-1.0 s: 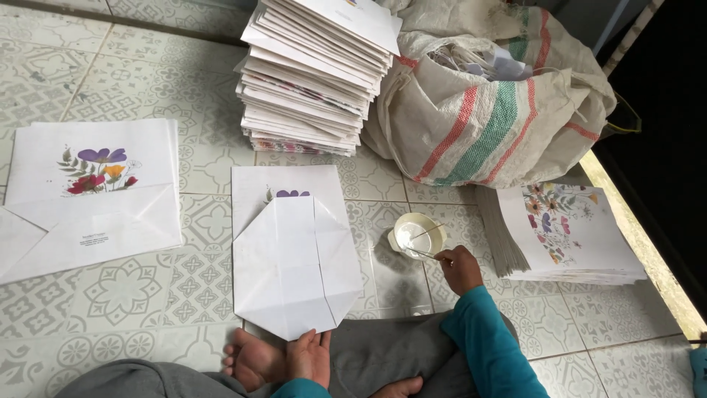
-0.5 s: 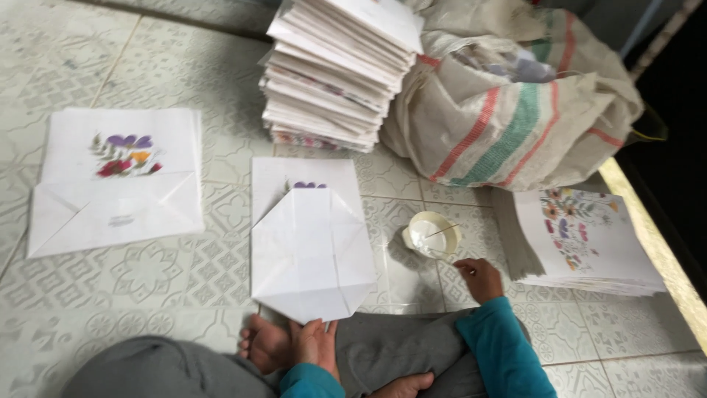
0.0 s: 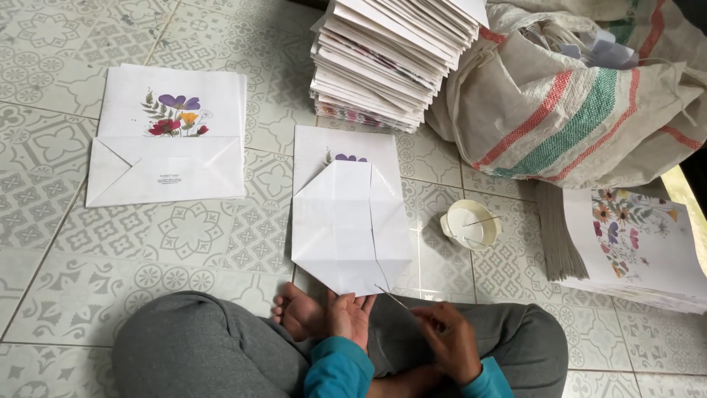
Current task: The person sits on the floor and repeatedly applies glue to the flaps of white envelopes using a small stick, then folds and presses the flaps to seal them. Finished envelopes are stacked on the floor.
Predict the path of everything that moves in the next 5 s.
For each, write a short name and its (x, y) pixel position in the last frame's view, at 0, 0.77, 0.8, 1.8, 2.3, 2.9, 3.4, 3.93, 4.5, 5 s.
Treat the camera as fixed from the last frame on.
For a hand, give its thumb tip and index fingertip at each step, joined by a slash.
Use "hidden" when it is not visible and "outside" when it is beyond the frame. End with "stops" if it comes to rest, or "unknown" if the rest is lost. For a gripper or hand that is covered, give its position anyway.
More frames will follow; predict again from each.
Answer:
thin glue stick: (400, 303) (394, 307) (399, 305) (457, 265) (481, 249) (464, 241) (331, 256) (323, 256) (346, 270) (415, 243)
left hand: (353, 298)/(340, 276) (347, 291)/(354, 279) (347, 291)/(354, 279) (347, 292)/(354, 281) (346, 292)/(341, 278) (346, 292)/(329, 275) (342, 294)/(320, 279) (340, 295)/(318, 282) (346, 299)/(320, 282) (348, 304)/(323, 280)
right hand: (424, 324)/(415, 312) (407, 330)/(403, 317) (413, 329)/(409, 316) (445, 297)/(446, 290) (496, 263)/(490, 257) (477, 260)/(475, 251) (352, 246)/(343, 246) (341, 247)/(333, 249) (362, 261)/(356, 262) (421, 249)/(415, 241)

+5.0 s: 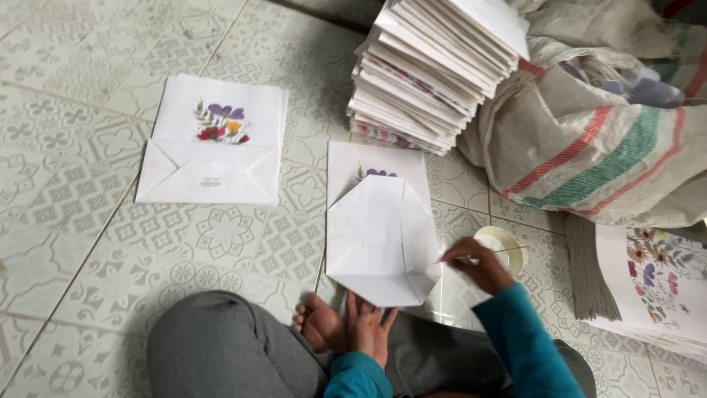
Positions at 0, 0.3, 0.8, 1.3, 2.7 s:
white floral paper bag: (380, 223) (387, 226) (392, 210) (381, 187) (472, 56)
thin glue stick: (445, 261) (512, 261) (515, 265) (515, 265) hidden
left hand: (376, 316)/(352, 291) (359, 279)/(341, 247) (342, 233)/(364, 218) (364, 233)/(363, 206) (381, 135)/(361, 90)
right hand: (451, 268)/(446, 259) (539, 268)/(533, 265) (404, 317)/(398, 289) (377, 229)/(378, 203) (530, 111)/(563, 79)

